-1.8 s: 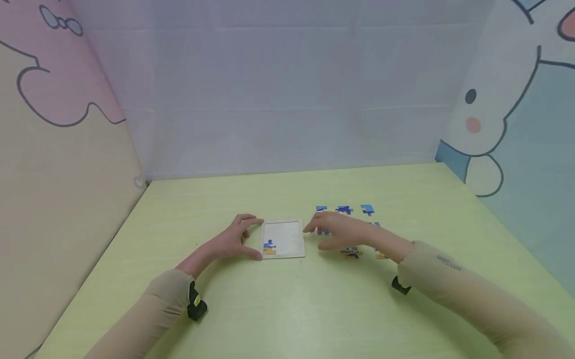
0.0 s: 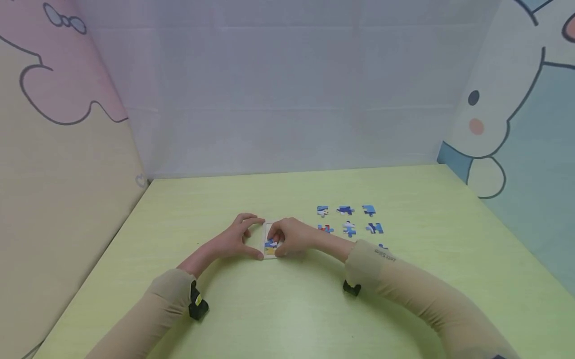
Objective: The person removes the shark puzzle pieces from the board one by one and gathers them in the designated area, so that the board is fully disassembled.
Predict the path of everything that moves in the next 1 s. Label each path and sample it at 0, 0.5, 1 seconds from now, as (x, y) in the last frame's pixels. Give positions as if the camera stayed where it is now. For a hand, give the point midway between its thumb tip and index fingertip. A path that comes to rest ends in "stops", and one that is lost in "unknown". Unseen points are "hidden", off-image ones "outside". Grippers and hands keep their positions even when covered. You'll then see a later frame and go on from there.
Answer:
blue and yellow corner puzzle piece: (271, 247) (271, 247) (284, 244)

